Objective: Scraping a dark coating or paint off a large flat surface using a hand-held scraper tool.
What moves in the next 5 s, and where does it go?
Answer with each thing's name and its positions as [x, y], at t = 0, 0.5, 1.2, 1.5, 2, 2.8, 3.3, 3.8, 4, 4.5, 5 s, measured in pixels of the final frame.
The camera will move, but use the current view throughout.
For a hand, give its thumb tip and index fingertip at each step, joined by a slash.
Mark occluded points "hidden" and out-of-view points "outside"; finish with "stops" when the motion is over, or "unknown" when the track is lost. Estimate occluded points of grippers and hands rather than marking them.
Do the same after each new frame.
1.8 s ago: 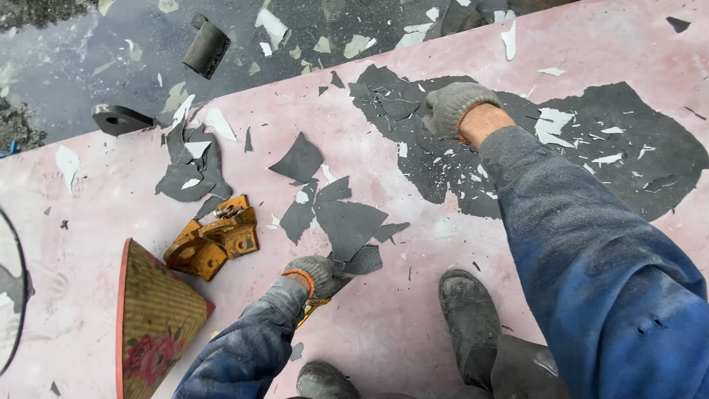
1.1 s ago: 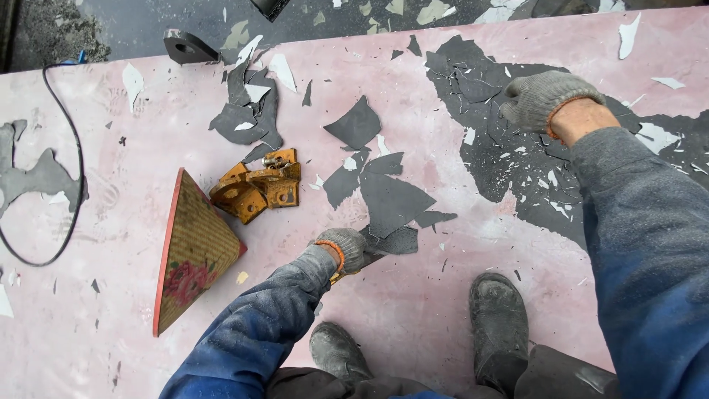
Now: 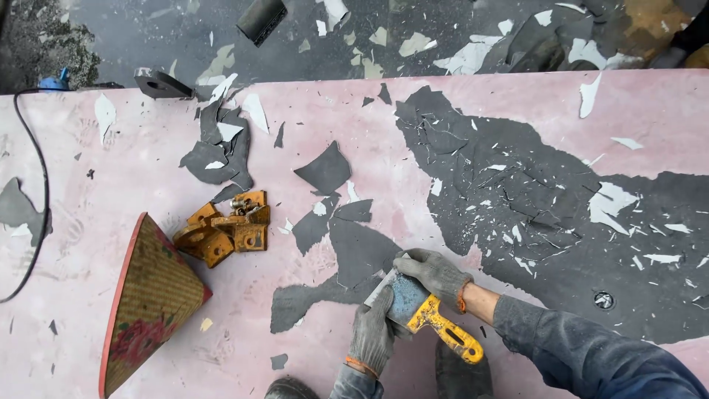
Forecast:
yellow-handled scraper: [423, 313] [428, 316] [433, 313] [433, 312] [432, 310] [435, 307] [457, 295] [454, 280] [459, 270] [463, 245] [465, 263]
left hand: [387, 289]/[399, 288] [387, 281]/[397, 276] [396, 271]/[404, 267] [380, 267]/[403, 266] [384, 263]/[404, 264] [398, 261]/[411, 264] [430, 264]/[435, 268] [432, 244]/[434, 250] [436, 236]/[436, 245] [436, 239]/[437, 242] [440, 241]/[437, 232]
right hand: [397, 263]/[394, 263] [405, 267]/[402, 269] [416, 261]/[413, 267] [419, 261]/[418, 266] [427, 255]/[419, 260] [437, 270]/[435, 276] [468, 257]/[460, 263] [460, 246]/[456, 253] [464, 240]/[461, 246] [468, 221]/[462, 227] [466, 242]/[463, 245]

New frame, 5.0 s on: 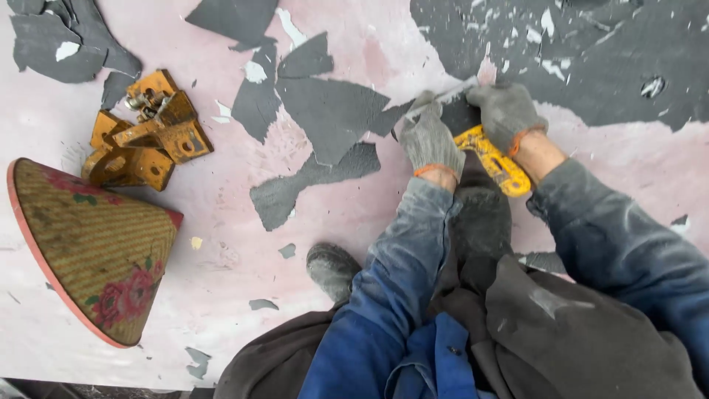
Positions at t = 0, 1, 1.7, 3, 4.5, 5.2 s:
yellow-handled scraper: [472, 136] [472, 144] [470, 140] [457, 160] [466, 146] [473, 144]
left hand: [434, 116]/[428, 102] [430, 131]/[428, 125] [430, 118]/[426, 110] [414, 129]/[407, 119] [422, 131]/[418, 127] [426, 131]/[421, 128]
right hand: [471, 106]/[466, 109] [469, 124]/[466, 120] [479, 108]/[468, 105] [470, 123]/[456, 118] [469, 133]/[462, 127] [472, 108]/[468, 114]

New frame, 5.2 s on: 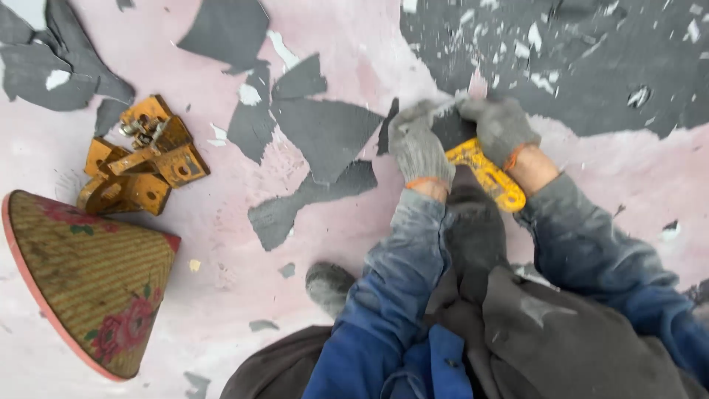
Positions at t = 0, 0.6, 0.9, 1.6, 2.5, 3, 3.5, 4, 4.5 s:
yellow-handled scraper: [468, 150] [460, 168] [463, 154] [462, 151] [475, 180] [477, 146] [483, 119] [461, 153] [453, 155]
left hand: [420, 138]/[414, 136] [419, 135]/[414, 132] [425, 127]/[416, 123] [418, 116]/[411, 112] [439, 140]/[429, 138] [444, 77]/[433, 65] [440, 108]/[439, 101] [417, 103]/[408, 103] [413, 120]/[400, 117]
right hand: [464, 114]/[460, 120] [463, 129]/[459, 124] [469, 116]/[459, 111] [465, 118]/[457, 114] [481, 146]/[471, 147] [484, 121]/[475, 112] [485, 116]/[479, 110] [464, 118]/[460, 119] [454, 121]/[443, 129]

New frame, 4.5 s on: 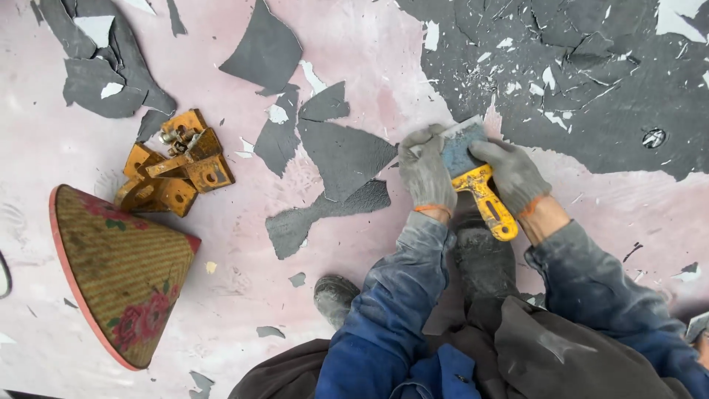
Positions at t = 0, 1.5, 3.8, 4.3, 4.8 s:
yellow-handled scraper: [473, 177] [589, 173] [517, 135] [533, 73] outside
large grey paint flake: [343, 156] [343, 156] [272, 175] [216, 195] [216, 195]
left hand: [434, 141]/[421, 137] [419, 141]/[398, 123] [260, 145]/[246, 129] [355, 118]/[329, 86] outside
right hand: [476, 144]/[464, 150] [603, 163]/[595, 161] [537, 118]/[532, 123] [575, 46]/[569, 55] outside

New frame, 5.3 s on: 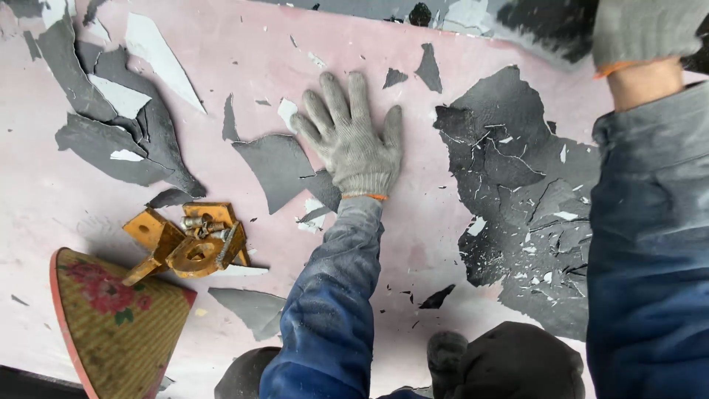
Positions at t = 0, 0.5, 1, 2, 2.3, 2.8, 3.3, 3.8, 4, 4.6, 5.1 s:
yellow-handled scraper: [559, 24] [528, 18] [461, 54] [450, 301] [469, 391] [489, 387] [490, 382] [493, 369] [491, 355] [489, 396] [489, 375]
left hand: [394, 106]/[353, 72] [389, 102]/[348, 69] [383, 107]/[352, 73] [381, 153]/[372, 136] [440, 327]/[434, 311] [471, 340]/[475, 334] [472, 331]/[474, 316] [473, 330]/[474, 312] [469, 325]/[470, 311] [460, 354]/[461, 335] [470, 344]/[472, 329]
right hand: [558, 16]/[574, 11] [502, 23]/[517, 22] [426, 69]/[436, 52] [452, 296]/[442, 281] [466, 393]/[453, 381] [488, 377]/[497, 366] [495, 369]/[498, 362] [493, 361]/[499, 351] [492, 353]/[497, 340] outside/[513, 391] [509, 357]/[493, 349]

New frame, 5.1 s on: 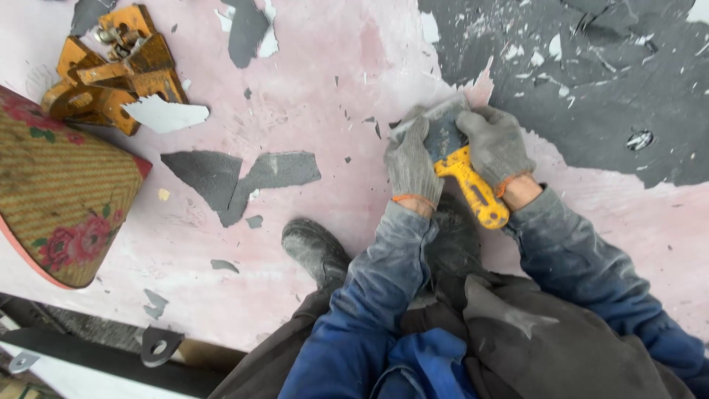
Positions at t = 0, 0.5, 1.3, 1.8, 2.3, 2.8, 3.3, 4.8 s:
yellow-handled scraper: [454, 161] [456, 131] [464, 159] [466, 147] [477, 127] [475, 130] [481, 117] [485, 126]
small pointed grey paint flake: [408, 99] [402, 69] [393, 25] stops
left hand: [419, 122]/[425, 116] [419, 125]/[418, 111] [428, 119]/[431, 105] [429, 112]/[430, 95] [431, 110]/[426, 92] [434, 101]/[429, 85] [438, 123]/[444, 107] [441, 103]/[434, 91]
right hand: [462, 121]/[453, 131] [466, 120]/[462, 114] [473, 114]/[468, 112] [474, 111]/[468, 116] [486, 125]/[478, 118] [485, 93]/[479, 91] [492, 104]/[481, 96] [493, 99]/[485, 93]

